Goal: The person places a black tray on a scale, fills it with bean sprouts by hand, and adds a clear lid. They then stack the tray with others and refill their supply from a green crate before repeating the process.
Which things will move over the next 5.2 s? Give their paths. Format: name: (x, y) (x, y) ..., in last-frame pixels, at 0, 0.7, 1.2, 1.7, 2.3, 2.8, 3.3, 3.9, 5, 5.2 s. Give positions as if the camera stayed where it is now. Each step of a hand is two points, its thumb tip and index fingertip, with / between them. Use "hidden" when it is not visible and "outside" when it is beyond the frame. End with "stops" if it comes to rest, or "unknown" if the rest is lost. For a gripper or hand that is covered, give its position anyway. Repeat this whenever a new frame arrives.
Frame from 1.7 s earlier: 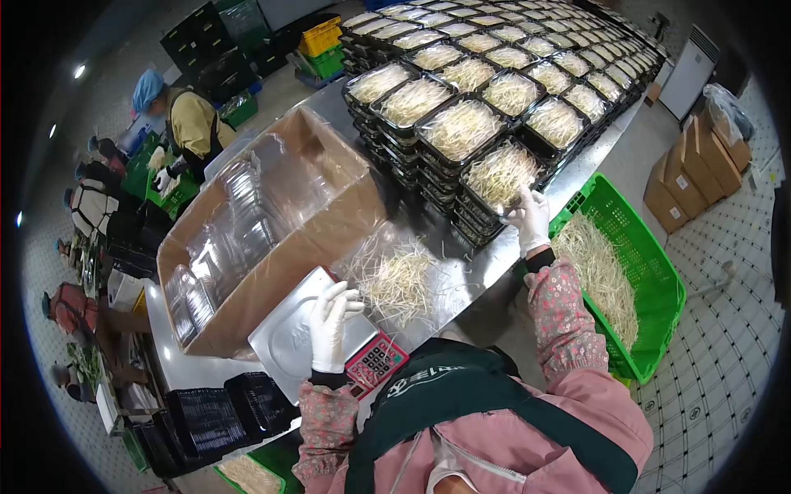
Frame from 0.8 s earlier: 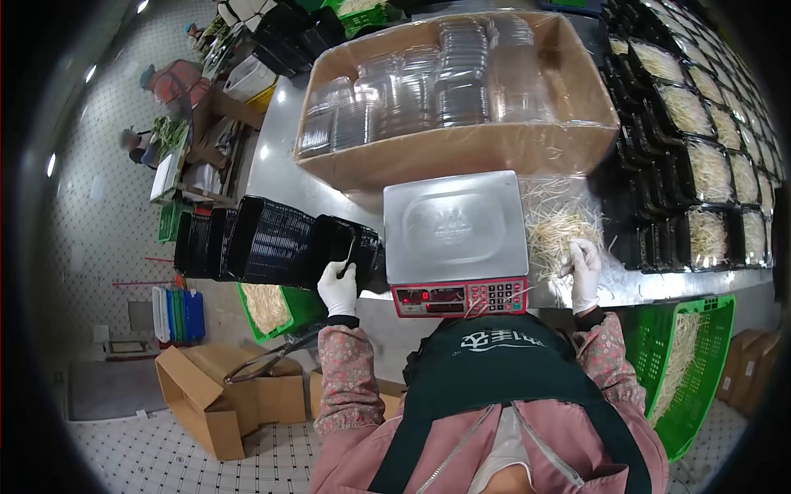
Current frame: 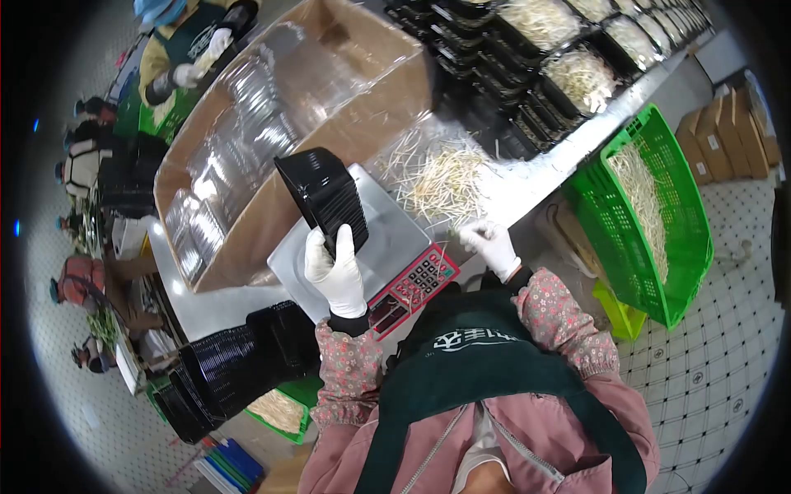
black plastic tray: (323, 200) (492, 161) hidden hidden hidden hidden (481, 158) stops
left hand: (344, 229)/(336, 222) (536, 174)/(535, 144) (623, 207)/(648, 185) (637, 176)/(646, 165) (620, 197)/(624, 198) (646, 205)/(645, 198) (648, 210)/(647, 203) (652, 255)/(641, 248) (645, 262)/(638, 263) (664, 228)/(659, 216)
right hand: (463, 234)/(460, 236) (622, 271)/(618, 258) (646, 226)/(658, 209) (649, 190)/(650, 180) (642, 219)/(634, 200) (641, 221)/(644, 212) (643, 224)/(643, 217) (649, 229)/(647, 227) (643, 234)/(635, 250) (646, 235)/(640, 249)

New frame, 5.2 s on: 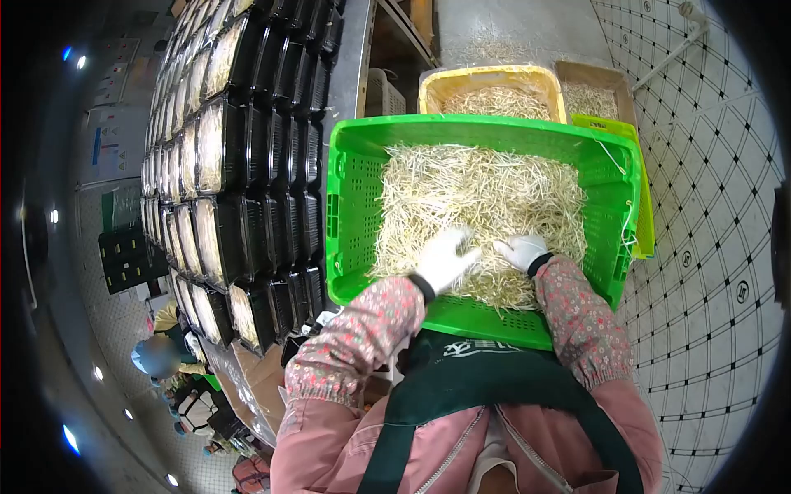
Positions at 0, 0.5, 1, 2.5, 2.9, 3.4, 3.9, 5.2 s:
bunch of bean sprouts: hidden hidden hidden hidden hidden hidden (418, 202) (424, 218)
left hand: (478, 255)/(473, 232) (426, 284)/(429, 265) (425, 204)/(421, 191) (481, 259)/(503, 265) (491, 252)/(497, 270) (398, 200)/(425, 181) (393, 204)/(377, 174) (412, 240)/(408, 211)
right hand: (495, 245)/(513, 252) (481, 211)/(487, 197) (430, 202)/(438, 181) (501, 242)/(519, 251) (508, 232)/(519, 244) (422, 199)/(432, 161) (451, 188)/(456, 163) (449, 238)/(452, 210)

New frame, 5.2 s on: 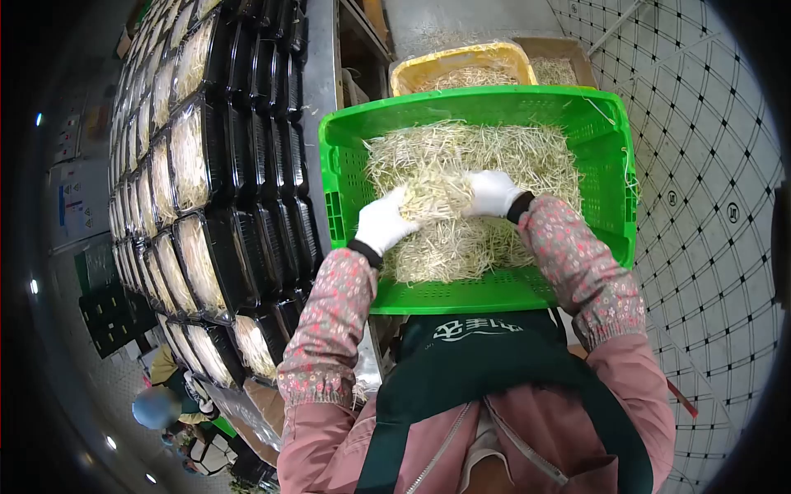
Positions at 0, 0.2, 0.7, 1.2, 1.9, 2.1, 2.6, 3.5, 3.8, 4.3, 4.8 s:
black plastic tray: (318, 381) (318, 381) (318, 381) (318, 381) (318, 381) (318, 381) (318, 381) (318, 381) (318, 381) (318, 378) (285, 471)
bunch of bean sprouts: (435, 198) (438, 237) (441, 231) (442, 230) (457, 225) (461, 228) (434, 221) (442, 223) (456, 216) (432, 210) (308, 426)
left hand: (426, 224)/(414, 196) (421, 271)/(403, 213) (419, 261)/(409, 229) (430, 274)/(434, 231) (434, 239)/(429, 219) (441, 246)/(445, 209) (415, 227)/(413, 221) (361, 333)/(363, 320) (310, 401)/(296, 401) (318, 391)/(320, 392) (298, 463)/(278, 469)
right hand: (463, 214)/(458, 187) (475, 251)/(457, 198) (469, 227)/(460, 201) (461, 236)/(438, 184) (503, 195)/(507, 187) (482, 187)/(481, 165) (436, 236)/(444, 184) (460, 241)/(451, 194) (472, 235)/(466, 194) (463, 236)/(443, 194) (325, 421)/(307, 405)

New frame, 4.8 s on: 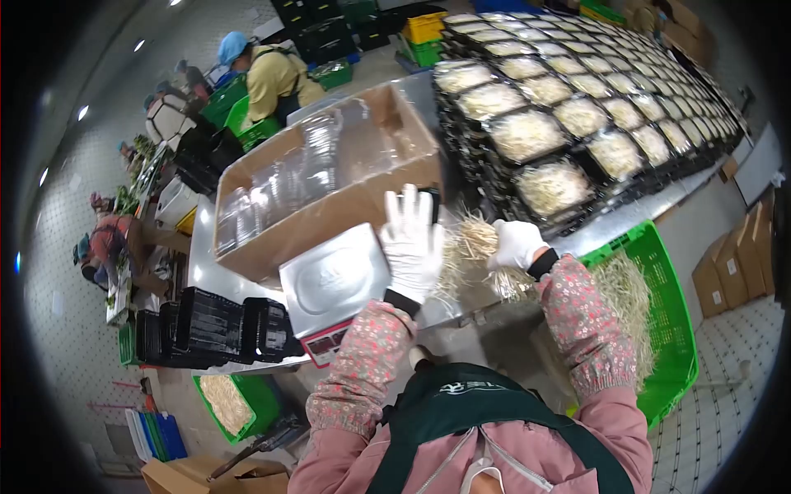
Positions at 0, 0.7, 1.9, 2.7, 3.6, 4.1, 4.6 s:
black plastic tray: (426, 207) (344, 266) stops
bunch of bean sprouts: (477, 241) (340, 264) (346, 262) (342, 262) stops
left hand: (434, 228)/(423, 195) (317, 272)/(301, 252) (341, 270)/(324, 249) (326, 272)/(310, 249) (324, 267)/(291, 237) (345, 267)/(338, 252) (309, 272)/(290, 253)
right hand: (492, 261)/(502, 238) (328, 283)/(316, 259) (367, 261)/(362, 250) (371, 245)/(364, 220) (379, 232)/(374, 200) (326, 271)/(337, 232) (316, 197)/(319, 191)

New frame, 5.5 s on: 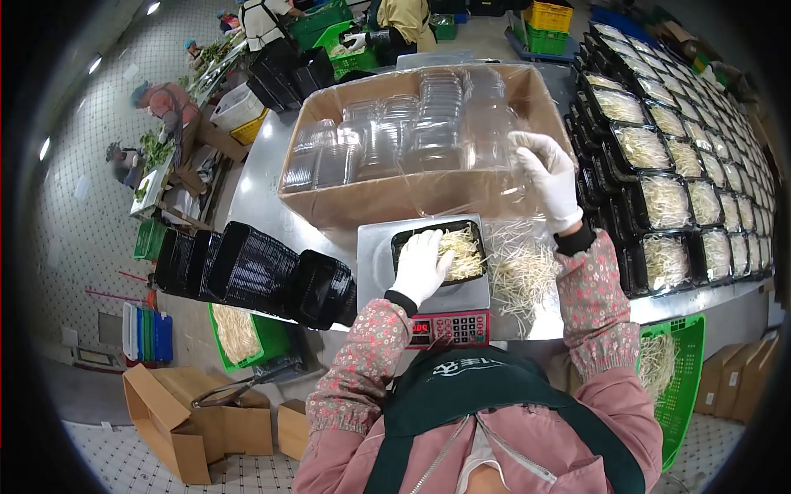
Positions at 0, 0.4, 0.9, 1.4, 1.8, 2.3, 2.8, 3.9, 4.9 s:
black plastic tray: (439, 254) (439, 254) (439, 254) (439, 254) (439, 254) (439, 254) (439, 254) (438, 256) (645, 270)
bunch of bean sprouts: (450, 254) (450, 254) (450, 254) (450, 254) (450, 254) (450, 254) (450, 254) (438, 257) (645, 271)
clear plastic lid: (492, 161) (466, 200) (430, 205) (366, 213) (333, 223) (346, 213) (350, 225) (439, 252) (644, 268)
left hand: (451, 255)/(440, 231) (386, 224)/(387, 206) (398, 216)/(406, 206) (338, 229)/(345, 216) (310, 252)/(314, 238) (318, 259)/(322, 242) (314, 269)/(316, 250) (398, 248)/(395, 239) (505, 274)/(502, 237)
right hand: (518, 152)/(516, 137) (520, 192)/(517, 180) (479, 254)/(474, 231) (515, 243)/(519, 226) (497, 203)/(498, 202) (412, 230)/(416, 226) (473, 235)/(471, 224) (474, 226)/(477, 232) (663, 290)/(669, 289)

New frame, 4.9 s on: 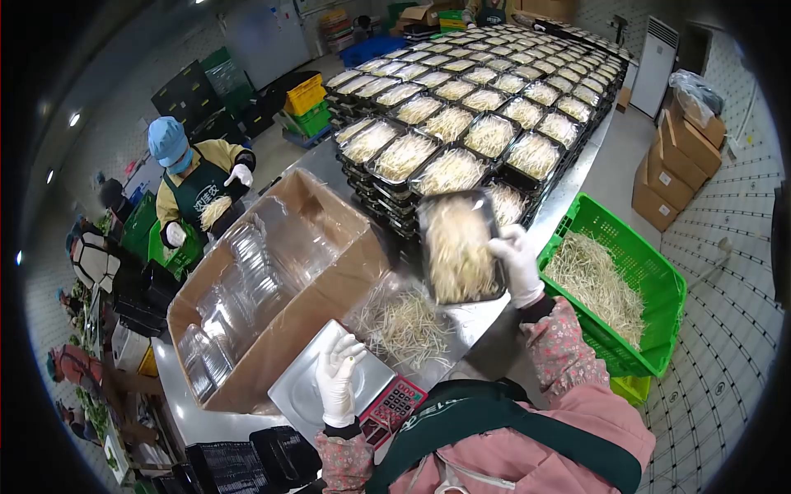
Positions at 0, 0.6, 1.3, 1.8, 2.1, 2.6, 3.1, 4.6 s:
black plastic tray: (461, 248) (496, 199) stops
bunch of bean sprouts: (460, 249) (495, 199) stops
clear plastic lid: (460, 247) (496, 198) stops
black plastic tray: (284, 454) (284, 454) (284, 454) (284, 454) (277, 455) (269, 459) (255, 410) (509, 285)
left hand: (352, 357)/(337, 331) (317, 363)/(311, 350) (306, 377)/(300, 365) (269, 457)/(260, 456) (291, 460)/(290, 457) (282, 462)/(284, 469) (287, 431)/(280, 423) (580, 297)/(592, 270)
right hand: (491, 244)/(497, 236) (514, 247)/(513, 251) (482, 208)/(494, 176) (410, 285)/(400, 273) (367, 331)/(358, 328) (345, 395)/(339, 395) (351, 394)/(348, 392) (601, 322)/(609, 292)

